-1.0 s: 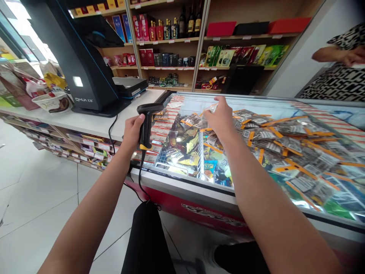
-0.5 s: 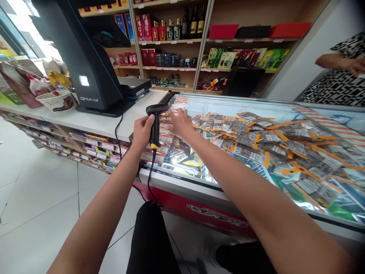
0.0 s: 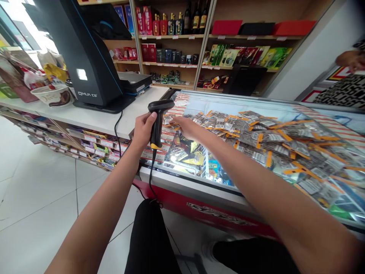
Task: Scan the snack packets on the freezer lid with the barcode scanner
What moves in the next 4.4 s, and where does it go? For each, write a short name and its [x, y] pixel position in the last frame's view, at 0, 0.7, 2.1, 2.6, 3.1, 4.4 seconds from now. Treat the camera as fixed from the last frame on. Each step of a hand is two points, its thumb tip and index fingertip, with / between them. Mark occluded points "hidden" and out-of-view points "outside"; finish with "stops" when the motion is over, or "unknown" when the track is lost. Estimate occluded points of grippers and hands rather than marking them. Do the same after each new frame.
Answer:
black and yellow barcode scanner: hidden [166, 128] [166, 130] [167, 129] hidden [175, 132]
orange-edged snack packet: [170, 121] [185, 132] [185, 132] hidden hidden hidden
orange-edged snack packet: hidden [208, 125] [197, 130] [183, 133] [200, 134] [198, 139]
right hand: [178, 129]/[168, 124] [213, 125]/[208, 125] [205, 129]/[198, 121] [183, 136]/[186, 128] [206, 137]/[197, 127] [207, 138]/[199, 132]

